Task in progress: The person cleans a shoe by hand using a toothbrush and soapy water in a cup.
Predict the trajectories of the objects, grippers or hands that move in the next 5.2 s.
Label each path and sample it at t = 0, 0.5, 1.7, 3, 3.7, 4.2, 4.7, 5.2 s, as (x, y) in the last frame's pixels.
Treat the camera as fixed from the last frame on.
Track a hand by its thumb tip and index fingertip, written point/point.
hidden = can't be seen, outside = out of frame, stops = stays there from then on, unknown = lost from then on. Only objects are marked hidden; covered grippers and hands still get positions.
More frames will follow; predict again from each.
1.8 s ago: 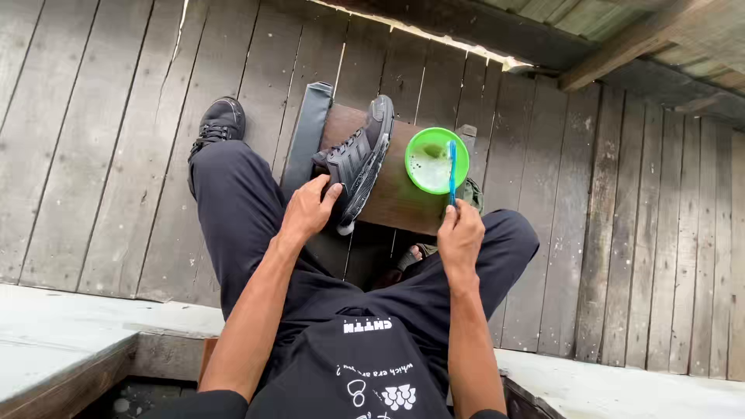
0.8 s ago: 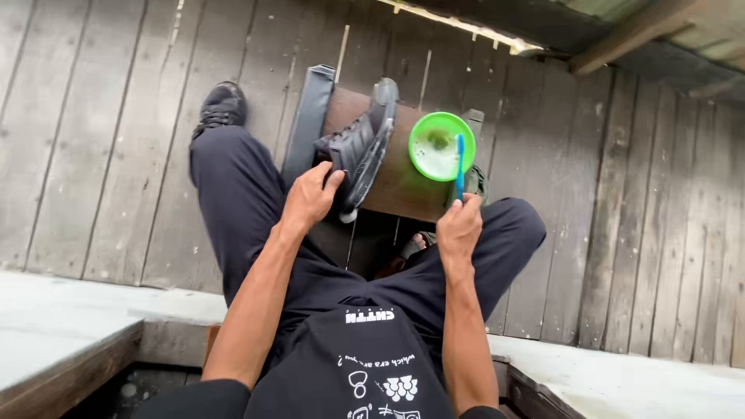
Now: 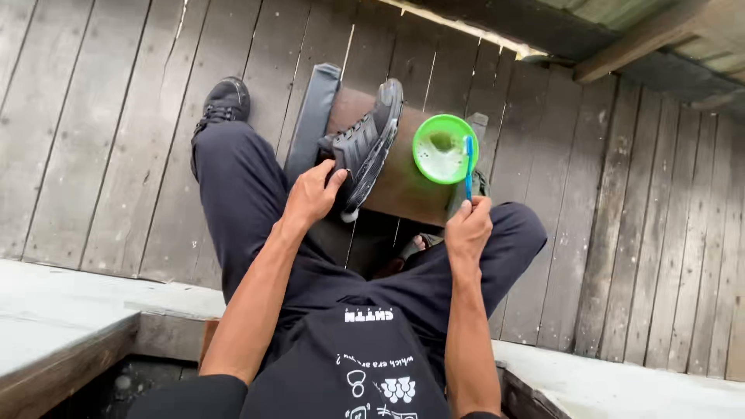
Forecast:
blue toothbrush: (469, 171) (470, 168) (399, 171) (392, 192) (385, 205) (401, 187) (382, 202) (393, 188)
right hand: (467, 208)/(466, 206) (464, 199)/(463, 197) (418, 185)/(420, 189) (413, 207)/(414, 212) (407, 217)/(411, 223) (419, 206)/(420, 211) (401, 214)/(405, 220) (410, 203)/(413, 211)

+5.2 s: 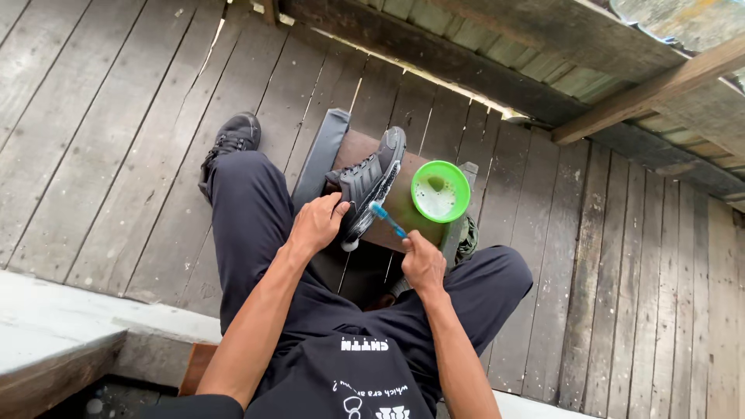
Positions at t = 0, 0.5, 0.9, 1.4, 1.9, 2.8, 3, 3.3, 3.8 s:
blue toothbrush: (391, 222) (374, 245) (376, 245) (373, 248) (384, 232) (386, 231) (373, 245) (373, 246) (386, 230)
right hand: (406, 238)/(408, 246) (394, 253)/(397, 260) (394, 253)/(401, 262) (391, 255)/(398, 265) (401, 245)/(405, 254) (403, 245)/(408, 254) (392, 252)/(399, 262) (391, 252)/(398, 261) (403, 244)/(407, 254)

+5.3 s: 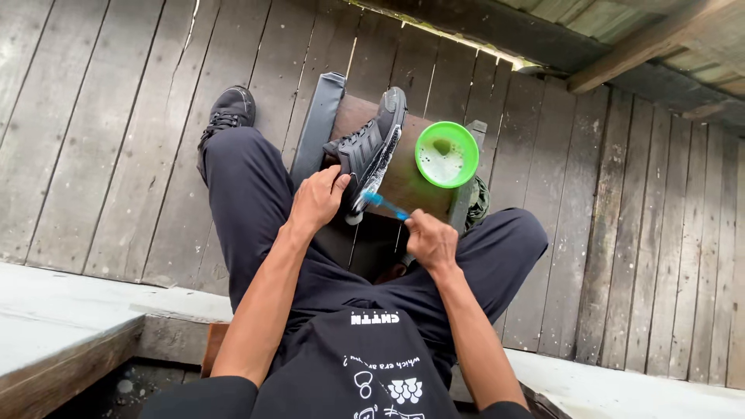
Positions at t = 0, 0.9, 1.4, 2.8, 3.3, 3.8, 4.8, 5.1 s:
blue toothbrush: (389, 207) (376, 221) (389, 204) (389, 204) (379, 216) (396, 195) (396, 194) (389, 203)

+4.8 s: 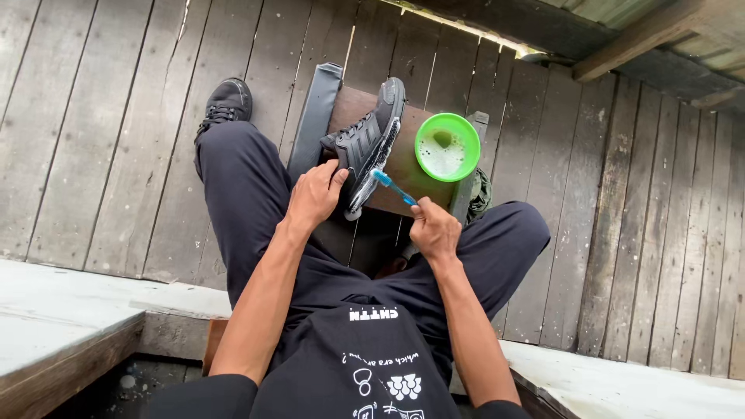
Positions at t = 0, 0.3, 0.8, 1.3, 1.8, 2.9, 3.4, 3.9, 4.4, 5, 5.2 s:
blue toothbrush: (396, 189) (389, 198) (397, 188) (382, 206) (387, 200) (385, 199) (390, 191) (399, 184) (389, 193) (388, 194) (396, 186)
right hand: (413, 203)/(419, 211) (408, 209)/(413, 218) (414, 203)/(418, 212) (400, 213)/(407, 222) (405, 209)/(411, 219) (401, 209)/(408, 217) (408, 205)/(414, 213) (415, 200)/(418, 209) (406, 205)/(411, 213) (406, 205)/(411, 213) (411, 201)/(415, 209)

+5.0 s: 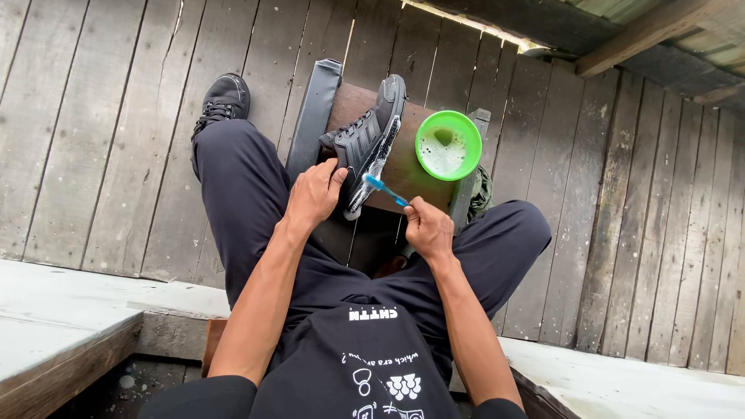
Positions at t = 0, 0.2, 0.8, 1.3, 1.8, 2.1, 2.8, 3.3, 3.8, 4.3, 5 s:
blue toothbrush: (388, 192) (395, 184) (396, 184) (391, 188) (385, 193) (386, 193) (385, 193) (400, 181) (381, 197) (400, 181) (401, 185)

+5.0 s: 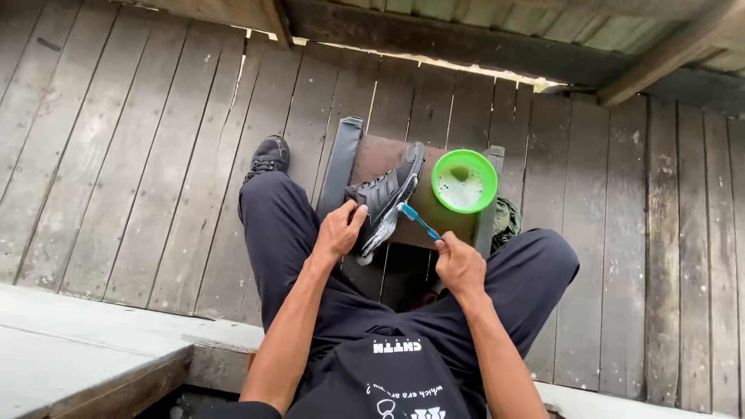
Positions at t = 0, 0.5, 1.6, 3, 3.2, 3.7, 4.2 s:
blue toothbrush: (421, 222) (411, 234) (408, 242) (417, 227) (434, 212) (407, 242) (404, 248)
right hand: (438, 239)/(443, 247) (428, 249)/(436, 258) (425, 253)/(432, 260) (433, 243)/(440, 252) (448, 231)/(453, 239) (423, 255)/(432, 264) (422, 260)/(430, 268)

